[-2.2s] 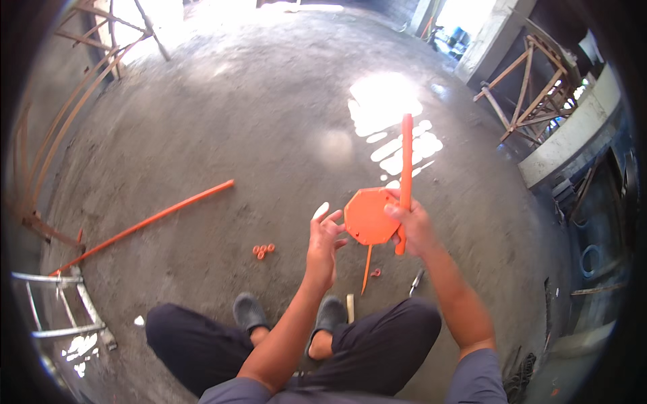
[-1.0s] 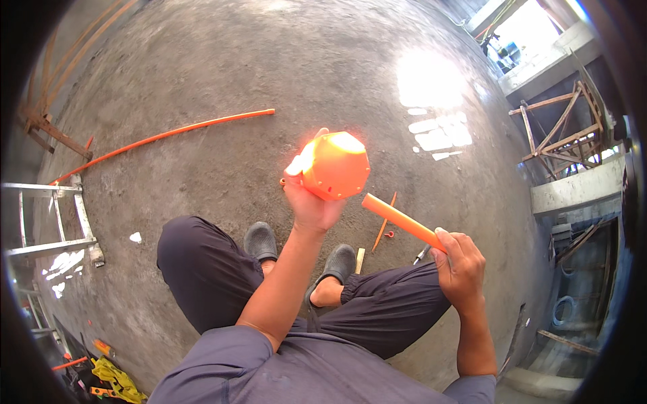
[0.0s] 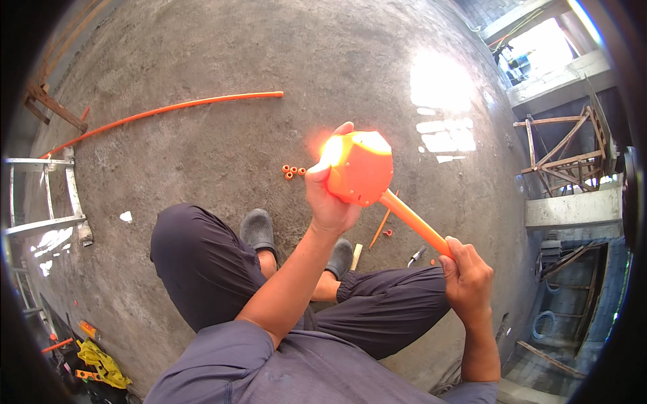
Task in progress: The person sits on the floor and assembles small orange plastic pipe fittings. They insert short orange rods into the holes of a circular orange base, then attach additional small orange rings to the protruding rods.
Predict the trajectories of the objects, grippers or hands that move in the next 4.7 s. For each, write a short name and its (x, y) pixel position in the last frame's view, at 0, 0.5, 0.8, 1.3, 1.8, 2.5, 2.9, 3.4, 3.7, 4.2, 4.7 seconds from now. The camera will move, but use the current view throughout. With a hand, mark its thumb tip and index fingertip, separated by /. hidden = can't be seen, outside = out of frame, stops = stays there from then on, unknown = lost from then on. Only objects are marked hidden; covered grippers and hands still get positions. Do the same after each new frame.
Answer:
orange octagonal junction box: (359, 169) (363, 170) (369, 174) (370, 175) (370, 175) (374, 178) (373, 177) (377, 178) (381, 182) stops
short orange pipe: (432, 235) (445, 235) (437, 241) (440, 237) (450, 238) (440, 244) (458, 238) (458, 241) (443, 245) (450, 251) (455, 249)
left hand: (321, 159)/(349, 127) (327, 161)/(353, 129) (335, 165)/(363, 133) (336, 165)/(363, 134) (335, 167)/(359, 134) (339, 169)/(366, 135) (339, 170)/(361, 137) (342, 171)/(365, 138) (348, 173)/(370, 142) stops
right hand: (445, 258)/(450, 240) (450, 249)/(459, 235) (446, 260)/(449, 251) (445, 253)/(451, 238) (447, 244)/(456, 230) (440, 255)/(446, 242) (451, 241)/(457, 227) (452, 243)/(458, 227) (441, 260)/(442, 245) (441, 251)/(446, 236) (445, 246)/(448, 230)

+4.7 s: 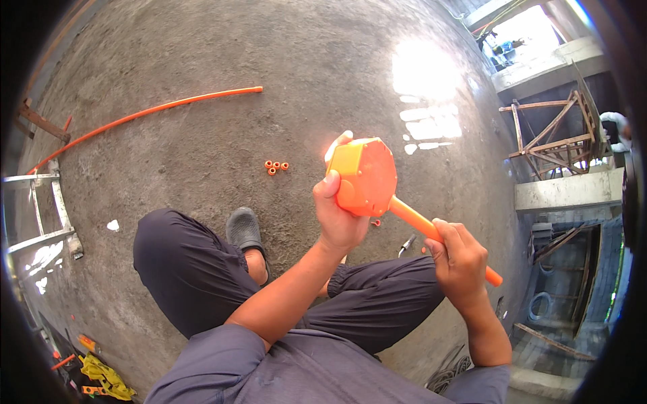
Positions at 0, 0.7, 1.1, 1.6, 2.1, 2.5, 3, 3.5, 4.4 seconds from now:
orange octagonal junction box: (364, 177) (374, 187) (379, 195) (378, 195) (385, 205) (383, 203) (382, 203) (381, 200) (385, 204)
short orange pipe: (445, 239) (461, 240) (458, 241) (461, 239) (474, 235) (460, 242) (466, 243) (462, 245) (451, 246)
left hand: (330, 171)/(351, 137) (358, 174)/(379, 145) (366, 181)/(384, 154) (364, 182)/(381, 157) (373, 183)/(392, 172) (370, 186)/(390, 165) (370, 189)/(390, 166) (370, 185)/(386, 160) (374, 193)/(392, 163)
right hand: (435, 236)/(437, 219) (445, 243)/(445, 224) (436, 240)/(435, 226) (436, 233)/(439, 220) (443, 234)/(444, 225) (433, 240)/(440, 232) (434, 239)/(443, 235) (427, 236)/(434, 225) (430, 239)/(435, 242)

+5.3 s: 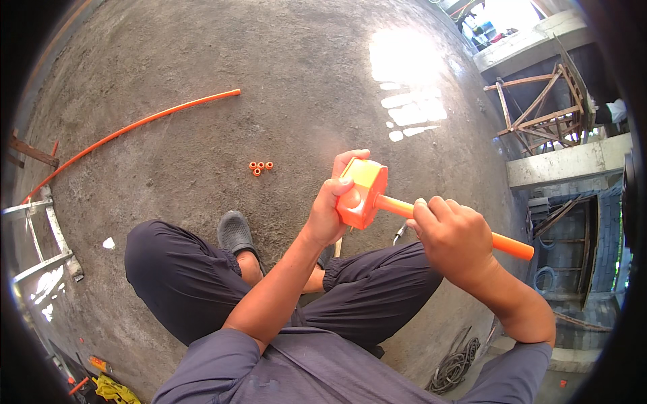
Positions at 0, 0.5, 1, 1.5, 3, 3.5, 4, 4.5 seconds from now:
orange octagonal junction box: (362, 193) (363, 192) (360, 190) (360, 190) (358, 190) (358, 190) (344, 188) (301, 203)
short orange pipe: (455, 226) (436, 229) (448, 229) (455, 227) (450, 226) (447, 225) (418, 208) (338, 212)
left hand: (346, 179)/(367, 154) (350, 183)/(367, 150) (346, 178)/(363, 148) (344, 176)/(363, 149) (342, 175)/(360, 151) (343, 177)/(361, 151) (329, 170)/(341, 159) (287, 188)/(297, 191)
right hand: (417, 220)/(423, 213) (414, 221)/(421, 224) (411, 225)/(424, 219) (423, 219)/(424, 204) (416, 218)/(420, 204) (412, 220)/(420, 215) (380, 206)/(391, 200) (312, 209)/(316, 207)

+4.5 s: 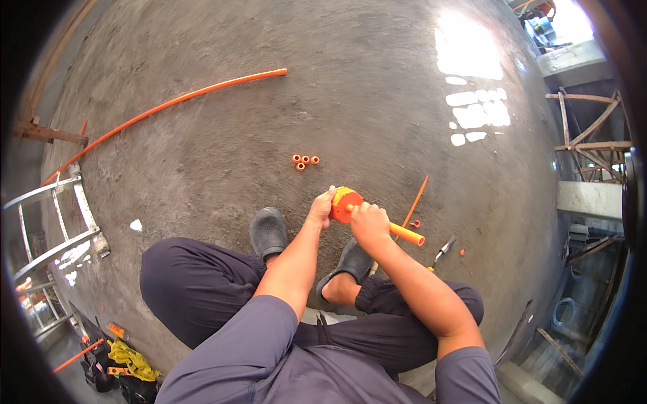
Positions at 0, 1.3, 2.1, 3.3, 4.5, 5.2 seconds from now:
short orange pipe: (385, 224) (363, 199) (357, 205) (359, 199) (349, 198) (359, 195)
left hand: (333, 186)/(344, 189) (372, 177)/(366, 196) (364, 164)/(380, 177) (262, 114)/(262, 95) (189, 146)/(185, 141) (190, 145)/(186, 139)
right hand: (357, 217)/(361, 215) (322, 241)/(321, 238) (357, 211)/(361, 194) (366, 204)/(369, 201) (353, 202)/(355, 197) (364, 197)/(373, 192)

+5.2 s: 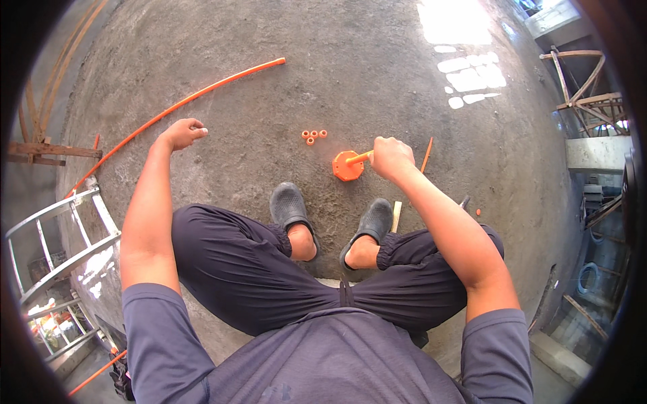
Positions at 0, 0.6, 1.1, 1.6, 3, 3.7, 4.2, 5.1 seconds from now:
short orange pipe: (367, 156) (357, 159) (362, 153) (351, 156) (349, 153) (349, 150) (349, 150) (362, 151)
left hand: (206, 133)/(201, 129) (205, 133)/(201, 130) (205, 133)/(200, 129) (281, 141)/(284, 127) (356, 161)/(351, 155) (357, 161)/(348, 154) (356, 161)/(350, 155) (371, 157)/(360, 147)
right hand: (372, 156)/(380, 152) (366, 162)/(366, 161) (373, 155)/(371, 149) (357, 156)/(358, 155) (458, 138)/(461, 132) (446, 141)/(449, 130) (367, 151)/(367, 146) (377, 144)/(385, 134)

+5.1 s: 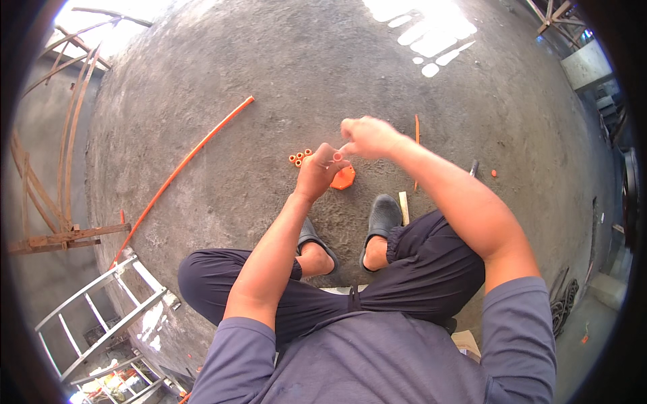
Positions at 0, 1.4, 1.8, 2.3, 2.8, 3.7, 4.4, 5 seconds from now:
right hand: (343, 149)/(351, 135) (441, 111)/(445, 114) stops

